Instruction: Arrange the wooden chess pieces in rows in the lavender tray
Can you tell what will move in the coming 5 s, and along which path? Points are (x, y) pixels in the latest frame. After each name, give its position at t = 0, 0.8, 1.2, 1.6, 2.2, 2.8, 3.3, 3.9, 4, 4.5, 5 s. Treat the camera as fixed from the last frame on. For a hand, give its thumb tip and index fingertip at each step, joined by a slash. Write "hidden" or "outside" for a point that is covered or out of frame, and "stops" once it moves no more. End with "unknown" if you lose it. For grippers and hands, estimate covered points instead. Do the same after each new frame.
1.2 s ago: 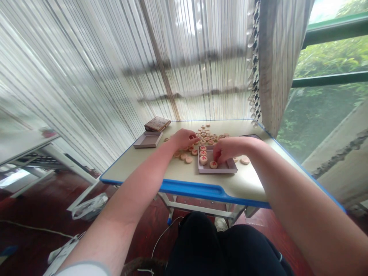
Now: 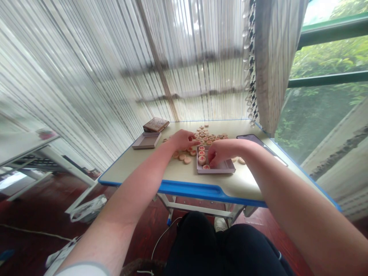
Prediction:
left hand: (200, 143)/(195, 141) (200, 144)/(194, 141) (197, 142)/(194, 141) (192, 150)/(197, 143) (193, 147)/(196, 141) (185, 142)/(188, 139) (185, 141)/(189, 140) (193, 142)/(195, 142) stops
right hand: (211, 168)/(212, 165) (209, 167)/(212, 165) (213, 156)/(213, 154) (233, 149)/(225, 147) (223, 140)/(218, 139) (214, 141)/(214, 144) (213, 139)/(218, 143) (217, 147)/(212, 147) (218, 145)/(212, 145) (221, 149)/(213, 148) (232, 142)/(231, 143)

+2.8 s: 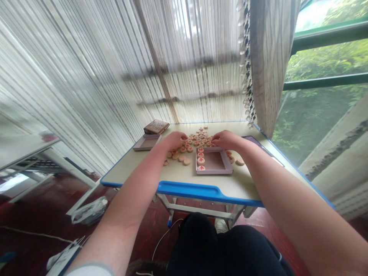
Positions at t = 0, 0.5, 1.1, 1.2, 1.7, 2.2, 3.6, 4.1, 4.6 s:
round wooden chess piece with red character: hidden hidden hidden hidden hidden hidden (212, 156) (205, 155) (200, 162)
left hand: (185, 143)/(187, 140) (184, 142)/(188, 142) (192, 143)/(194, 144) (193, 144)/(195, 144) (193, 144)/(193, 144) (193, 142)/(193, 141) (190, 136)/(191, 137) (180, 134)/(182, 129) (185, 138)/(187, 134)
right hand: (213, 142)/(212, 145) (212, 141)/(216, 144) (216, 148)/(210, 148) (216, 147)/(211, 147) (219, 150)/(212, 149) (230, 143)/(229, 144) (215, 160)/(215, 158) (210, 159)/(207, 157) (202, 171)/(199, 167)

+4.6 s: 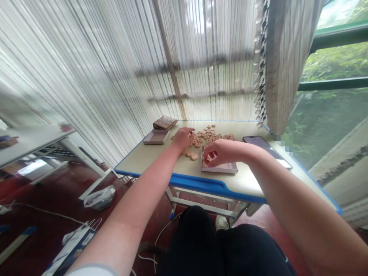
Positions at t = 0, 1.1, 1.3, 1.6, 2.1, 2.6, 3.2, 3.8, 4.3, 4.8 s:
round wooden chess piece with red character: hidden hidden hidden hidden hidden hidden hidden (203, 136) (206, 135) (214, 138)
left hand: (193, 135)/(195, 131) (194, 135)/(196, 133) (194, 136)/(196, 134) (194, 136)/(196, 135) (199, 141)/(203, 141) (192, 139)/(198, 136) (200, 146)/(199, 144) (202, 140)/(202, 138) (206, 141)/(204, 135) (201, 138)/(201, 135)
right hand: (210, 166)/(206, 162) (209, 167)/(204, 164) (210, 164)/(205, 162) (210, 164)/(207, 163) (217, 140)/(215, 135) (218, 139)/(215, 130) (215, 135)/(215, 133) (207, 137)/(206, 136) (207, 138)/(207, 134) (213, 138)/(213, 136)

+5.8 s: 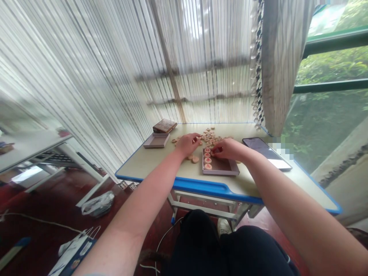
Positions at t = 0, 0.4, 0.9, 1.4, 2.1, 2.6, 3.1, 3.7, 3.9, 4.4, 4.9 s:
round wooden chess piece with red character: hidden hidden hidden hidden (197, 142) (208, 138) (212, 140) (214, 150) stops
left hand: (200, 140)/(201, 137) (198, 142)/(201, 139) (202, 142)/(203, 138) (197, 141)/(198, 142) (201, 143)/(199, 143) (205, 141)/(206, 137) (206, 138)/(206, 135) (200, 139)/(200, 136) (199, 140)/(199, 138) (197, 140)/(198, 139) (180, 140)/(183, 137)
right hand: (214, 154)/(213, 153) (214, 154)/(213, 153) (216, 146)/(215, 142) (220, 142)/(217, 135) (219, 142)/(217, 138) (212, 145)/(209, 139) (213, 145)/(212, 141) (214, 154)/(216, 150) (213, 154)/(216, 150) (214, 154)/(215, 146) (214, 142)/(217, 143)

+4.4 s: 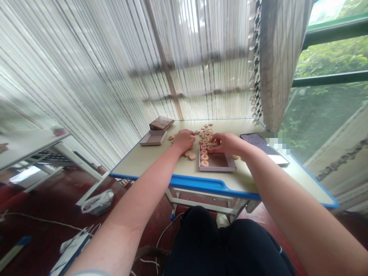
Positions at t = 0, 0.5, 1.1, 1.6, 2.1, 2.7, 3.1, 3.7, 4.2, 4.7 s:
round wooden chess piece with red character: hidden hidden hidden hidden (198, 134) (206, 134) (206, 135) (207, 138) (215, 153) (210, 157)
left hand: (194, 138)/(195, 136) (177, 138)/(180, 135) (178, 140)/(181, 138) (178, 137)/(180, 136) (199, 134)/(195, 132) (203, 134)/(204, 133) (204, 135)/(205, 133) (201, 132)/(203, 133) (197, 135)/(195, 140) (199, 136)/(197, 140)
right hand: (210, 152)/(211, 144) (211, 139)/(214, 140) (211, 138)/(215, 141) (212, 137)/(215, 141) (209, 140)/(209, 137) (207, 138)/(208, 134) (207, 140)/(207, 135) (208, 141)/(208, 136) (216, 156)/(218, 152) (213, 160)/(214, 158)

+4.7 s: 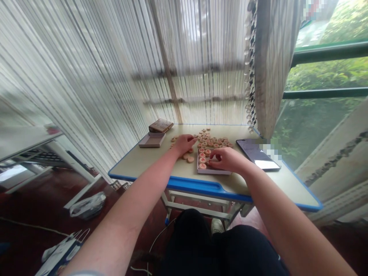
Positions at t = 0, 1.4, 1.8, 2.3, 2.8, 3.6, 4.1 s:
left hand: (197, 140)/(195, 143) (190, 146)/(192, 144) (193, 150)/(193, 149) (195, 149)/(194, 146) stops
right hand: (211, 163)/(212, 161) (226, 145)/(222, 142) (231, 148)/(228, 142) (227, 145)/(221, 141) (215, 145)/(213, 146) stops

